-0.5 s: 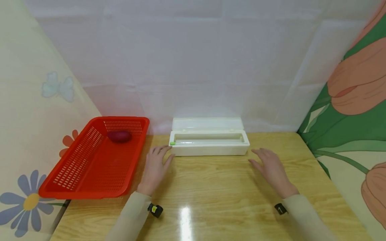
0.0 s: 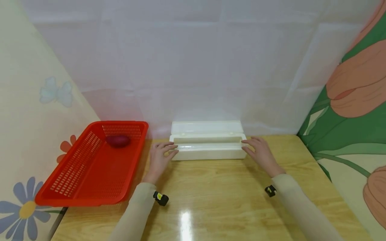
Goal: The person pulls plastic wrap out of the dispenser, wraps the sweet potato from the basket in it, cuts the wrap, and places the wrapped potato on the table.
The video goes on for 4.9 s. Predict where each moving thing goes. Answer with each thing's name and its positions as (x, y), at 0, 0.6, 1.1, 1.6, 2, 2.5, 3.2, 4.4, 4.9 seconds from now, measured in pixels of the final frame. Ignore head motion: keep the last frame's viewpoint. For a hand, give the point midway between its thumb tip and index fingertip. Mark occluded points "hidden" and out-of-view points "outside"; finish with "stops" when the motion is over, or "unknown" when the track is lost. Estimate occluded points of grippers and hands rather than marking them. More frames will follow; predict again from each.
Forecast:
clear plastic wrap sheet: (208, 146) (208, 146) (208, 146) (209, 144) (210, 142) (210, 142) (213, 144) (217, 160) (216, 178)
left hand: (171, 148) (175, 147) (174, 144) (173, 142) (172, 139) (170, 140) (168, 144) (163, 171) (166, 199)
right hand: (236, 145) (231, 145) (231, 144) (232, 141) (235, 139) (238, 138) (247, 143) (265, 170) (261, 198)

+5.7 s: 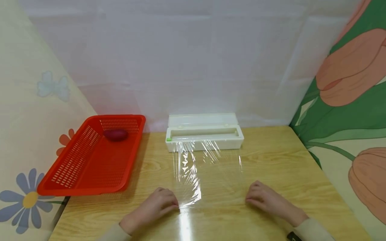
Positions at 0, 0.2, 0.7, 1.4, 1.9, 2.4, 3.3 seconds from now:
left hand: (172, 208) (172, 209) (171, 211) (169, 213) (167, 216) (163, 197) (120, 132)

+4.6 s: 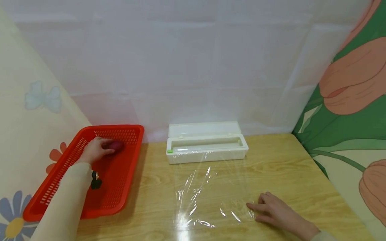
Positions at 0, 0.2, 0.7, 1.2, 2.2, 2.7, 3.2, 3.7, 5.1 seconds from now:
purple sweet potato: (113, 145) (113, 146) (114, 142) (124, 143) (199, 194) (220, 205) stops
left hand: (108, 145) (109, 146) (110, 142) (119, 143) (193, 194) (214, 205) (214, 208) (211, 207) (214, 206)
right hand: (244, 212) (244, 212) (244, 212) (244, 212) (244, 212) (244, 211) (244, 211) (243, 214) (228, 215)

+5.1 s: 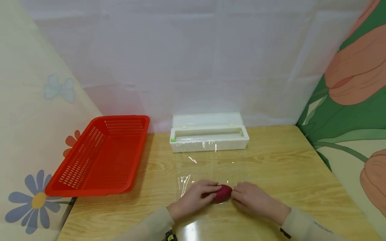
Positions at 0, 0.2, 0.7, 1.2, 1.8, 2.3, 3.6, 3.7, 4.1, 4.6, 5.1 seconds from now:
purple sweet potato: (218, 193) (218, 193) (218, 190) (217, 188) (218, 185) (215, 182) (215, 179) (215, 180) (216, 178) (217, 177) (215, 175)
clear plastic wrap sheet: (213, 175) (213, 174) (213, 172) (213, 171) (212, 168) (213, 167) (212, 164) stops
left hand: (212, 192) (214, 194) (211, 190) (211, 187) (210, 182) (207, 176) (204, 179) (206, 181) (206, 179) (205, 177) (204, 175)
right hand: (226, 201) (225, 198) (225, 194) (224, 191) (225, 183) (216, 187) (215, 181) (216, 180) (219, 176) (220, 169) (217, 175)

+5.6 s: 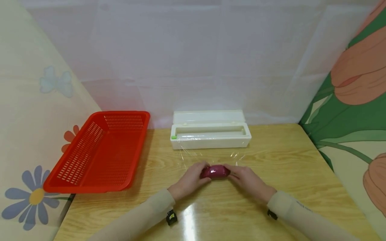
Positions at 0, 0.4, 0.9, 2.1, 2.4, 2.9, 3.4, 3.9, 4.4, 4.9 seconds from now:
purple sweet potato: (215, 172) (215, 169) (213, 166) (213, 164) (213, 165) (213, 169) stops
clear plastic wrap sheet: (213, 159) (213, 159) (212, 157) (212, 156) (211, 158) (200, 160) stops
left hand: (205, 173) (203, 170) (202, 168) (200, 165) (199, 166) (189, 160) (171, 144) (171, 138) stops
right hand: (219, 171) (217, 169) (216, 166) (217, 164) (218, 164) (214, 163) (197, 149) (177, 138) (166, 138) (173, 138)

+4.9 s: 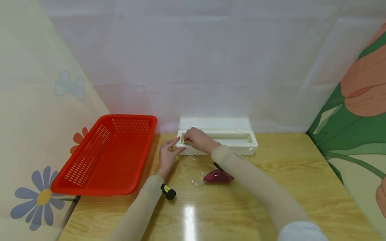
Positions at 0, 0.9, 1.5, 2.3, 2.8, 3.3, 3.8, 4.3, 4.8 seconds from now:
clear plastic wrap sheet: (207, 167) (207, 167) (207, 167) (207, 167) (207, 167) (207, 167) (223, 167) (224, 173) (225, 176)
green slide cutter: (186, 143) (235, 142) (252, 143) stops
left hand: (176, 142) (176, 142) (176, 142) (173, 141) (180, 148) (204, 171) (210, 175) (207, 176) (210, 179)
right hand: (179, 143) (226, 143) (244, 143) (249, 142) (240, 154) (225, 172) (221, 177) stops

